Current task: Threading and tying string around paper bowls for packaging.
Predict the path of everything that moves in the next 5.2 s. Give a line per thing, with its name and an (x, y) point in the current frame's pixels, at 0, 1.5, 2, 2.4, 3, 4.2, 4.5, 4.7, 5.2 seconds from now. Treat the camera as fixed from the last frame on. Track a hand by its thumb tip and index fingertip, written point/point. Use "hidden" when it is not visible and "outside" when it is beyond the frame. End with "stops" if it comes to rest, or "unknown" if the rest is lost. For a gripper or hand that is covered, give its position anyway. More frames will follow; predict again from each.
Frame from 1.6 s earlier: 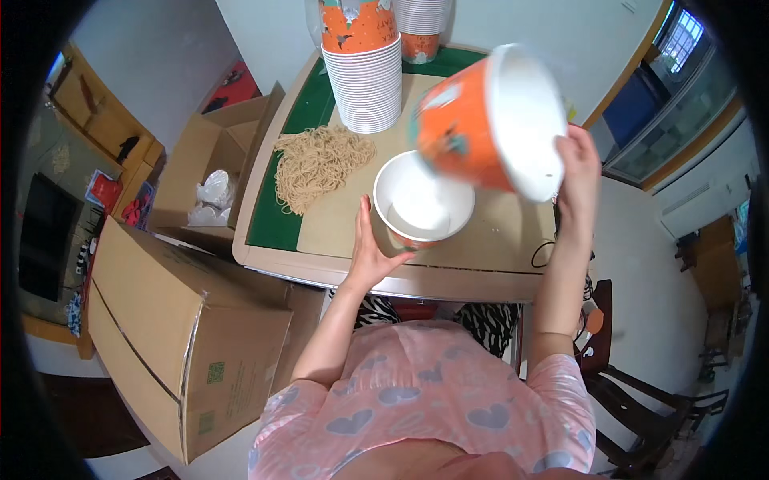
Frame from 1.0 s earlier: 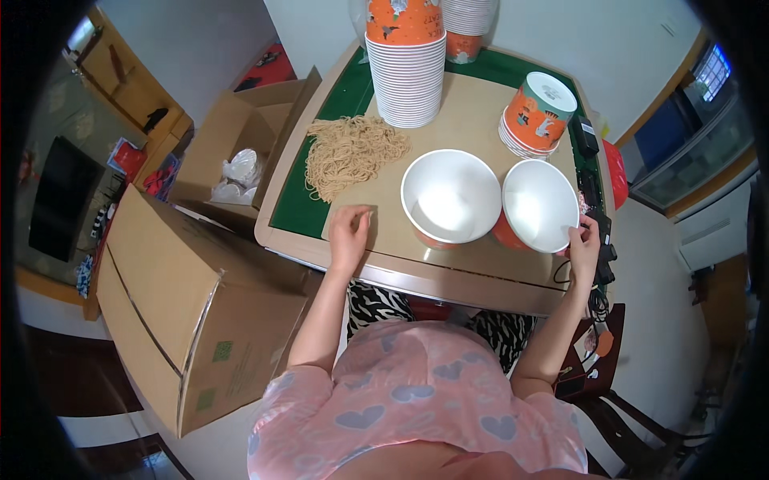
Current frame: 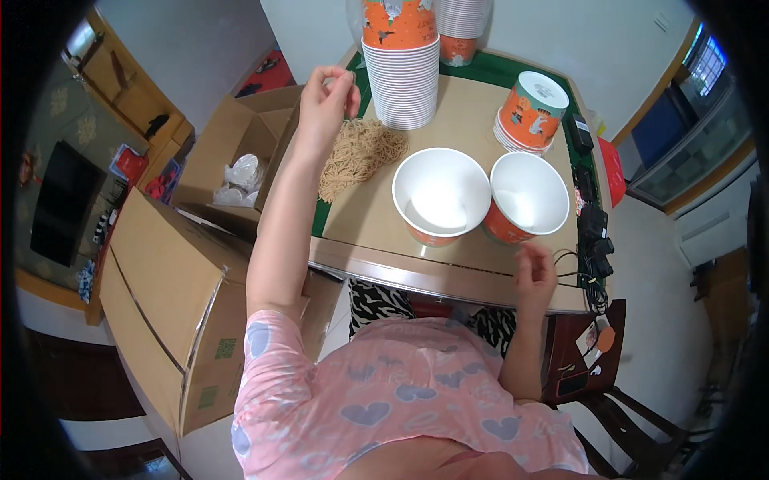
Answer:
piece of tan twine: (350, 108) (400, 259) (400, 258) (399, 257) (399, 259) (399, 253) (422, 293) stops
left hand: (349, 74)/(348, 77) (424, 280)/(428, 273) (431, 273)/(429, 288) (428, 278)/(429, 284) (432, 278)/(432, 291) (434, 280)/(435, 278) (442, 220)/(448, 214) (444, 224)/(453, 223) (450, 229)/(452, 226)
right hand: (521, 254)/(522, 244) (447, 278)/(447, 276) (440, 281)/(441, 274) (439, 285)/(438, 279) (440, 283)/(444, 279) (442, 281)/(445, 281) (458, 244)/(461, 245) (457, 239)/(461, 239) (458, 235)/(460, 232)

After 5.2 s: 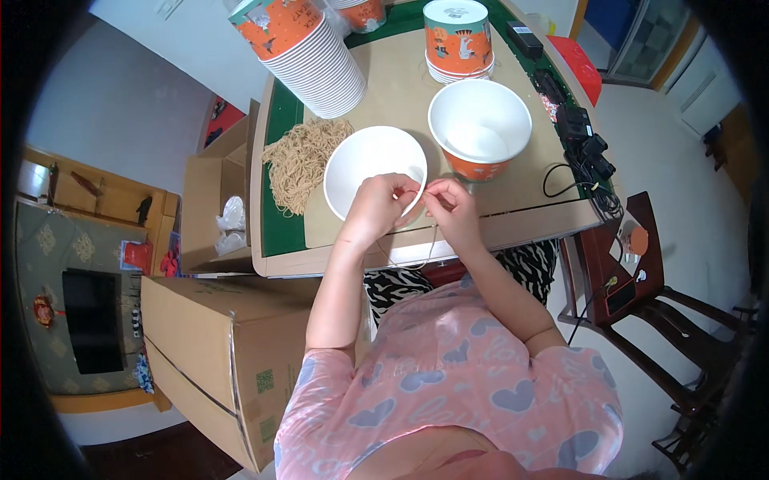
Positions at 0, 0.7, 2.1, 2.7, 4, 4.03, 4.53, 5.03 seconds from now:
orange and white paper bowl: (376, 174) (373, 179) (377, 179) (372, 179) (375, 192) (374, 192) (377, 182) (385, 181)
piece of tan twine: (410, 269) (398, 228) (392, 249) (386, 251) (403, 246) (403, 245) (399, 246) (397, 242)
left hand: (411, 195)/(413, 190) (401, 195)/(403, 198) (410, 181)/(401, 201) (409, 183)/(412, 193) (412, 210)/(415, 211) (414, 212)/(416, 212) (406, 191)/(407, 201) (421, 195)/(421, 205)
right hand: (425, 196)/(426, 192) (414, 198)/(411, 170) (405, 206)/(404, 202) (413, 208)/(417, 205) (424, 210)/(429, 207) (425, 210)/(430, 205) (423, 213)/(435, 198) (416, 221)/(422, 218)

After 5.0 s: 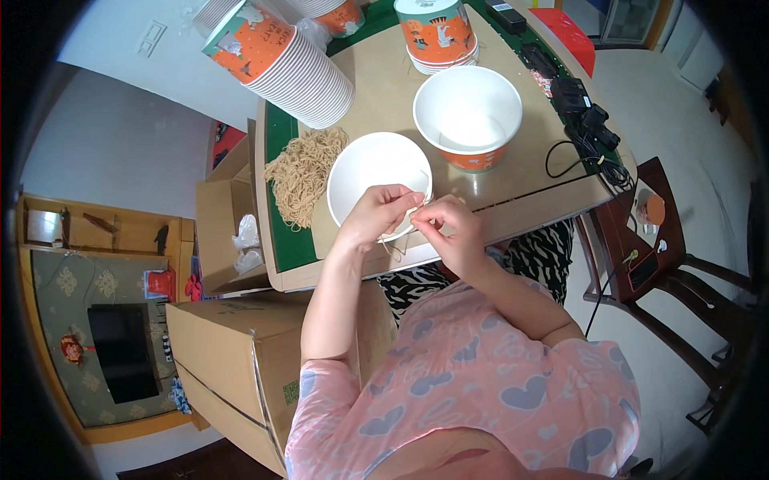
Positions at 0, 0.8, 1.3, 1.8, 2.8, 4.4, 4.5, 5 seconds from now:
piece of tan twine: (400, 246) (395, 244) (400, 238) (413, 217) (416, 216) (401, 218) stops
left hand: (419, 195)/(420, 205) (414, 184)/(413, 197) (424, 197)/(423, 196) (419, 211)/(417, 208) (413, 217)/(413, 209) (395, 223)/(391, 207) (393, 223)/(390, 209) (397, 219)/(394, 214)
right hand: (416, 222)/(421, 219) (411, 203)/(411, 204) (433, 194)/(444, 182) (427, 204)/(434, 176) (426, 209)/(430, 173) (414, 217)/(411, 200) (413, 219)/(411, 197) (414, 219)/(415, 209)

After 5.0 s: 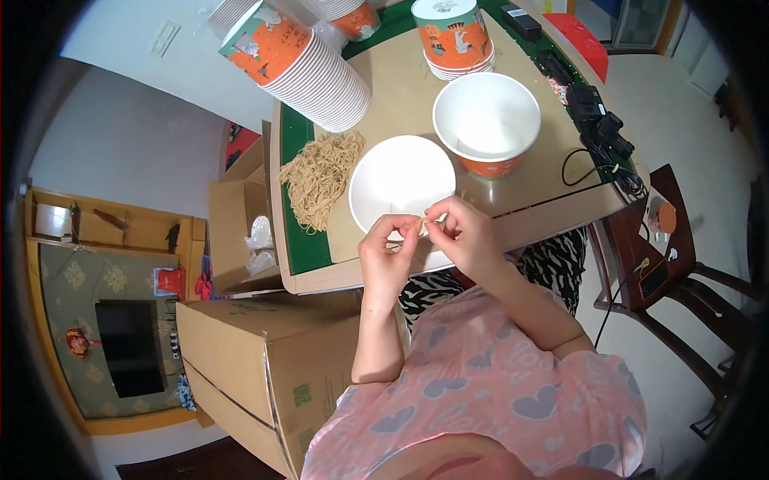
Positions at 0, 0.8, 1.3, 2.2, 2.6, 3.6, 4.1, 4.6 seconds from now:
orange and white paper bowl: (402, 187) (403, 186) (403, 187) (399, 193) (394, 193) stops
left hand: (415, 225)/(412, 220) (412, 229)/(413, 218) (408, 227)/(408, 217) (397, 219)/(398, 219) (408, 222)/(404, 214) (420, 232)/(415, 228) unknown

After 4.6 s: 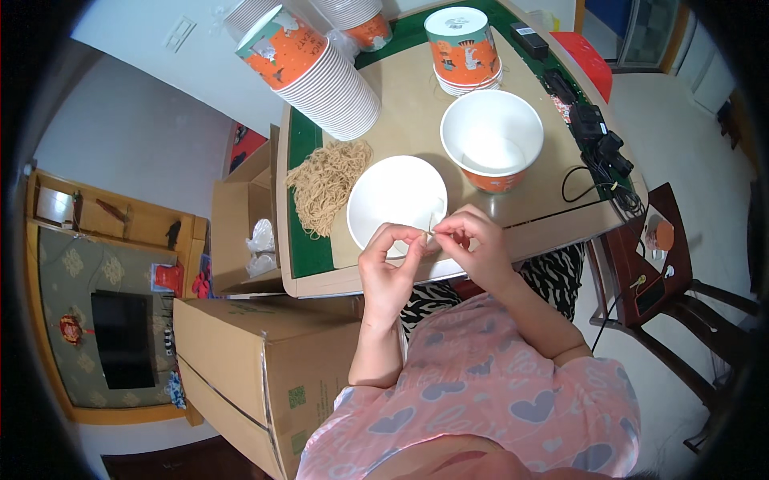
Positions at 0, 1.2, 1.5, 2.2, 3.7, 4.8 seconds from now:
orange and white paper bowl: (396, 205) (386, 212) (370, 195) (387, 190) stops
piece of tan twine: (429, 232) (380, 218) (375, 195) (392, 211) (386, 204) (377, 203)
right hand: (440, 238)/(441, 232) (440, 195)/(439, 193) (403, 198)/(392, 184) (430, 250)/(424, 235) (436, 230)/(431, 213) (453, 234)/(449, 234)

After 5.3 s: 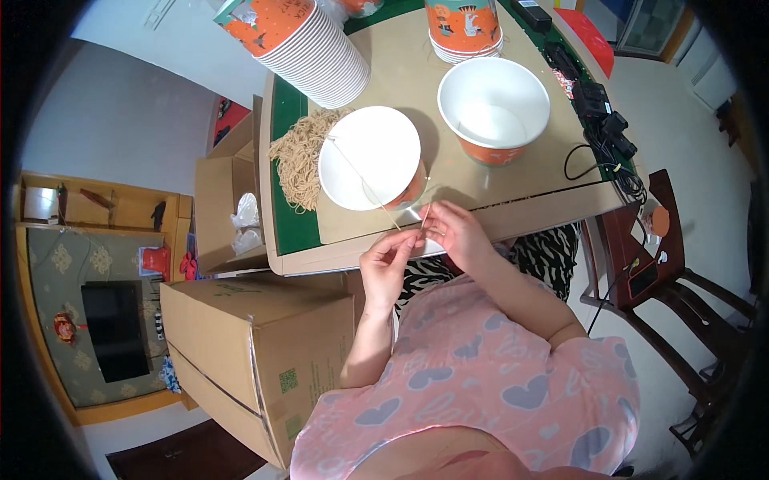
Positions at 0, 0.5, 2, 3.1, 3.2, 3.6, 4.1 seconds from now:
orange and white paper bowl: (373, 160) (372, 161) (375, 168) (374, 168) (378, 170) (371, 172) (377, 176)
piece of tan twine: (374, 194) (374, 201) (366, 199) (359, 181) (361, 183) (402, 205) (351, 187)
left hand: (411, 240)/(416, 231) (416, 241)/(420, 231) (416, 222)/(410, 229) (407, 187)/(410, 178) (409, 188)/(410, 181) (407, 183)/(407, 185) (410, 167)/(417, 180)
right hand: (436, 206)/(426, 214) (435, 219)/(427, 224) (432, 230)/(434, 225) (428, 185)/(432, 182) (430, 185)/(430, 181) (432, 189)/(425, 166) (425, 178)/(419, 158)

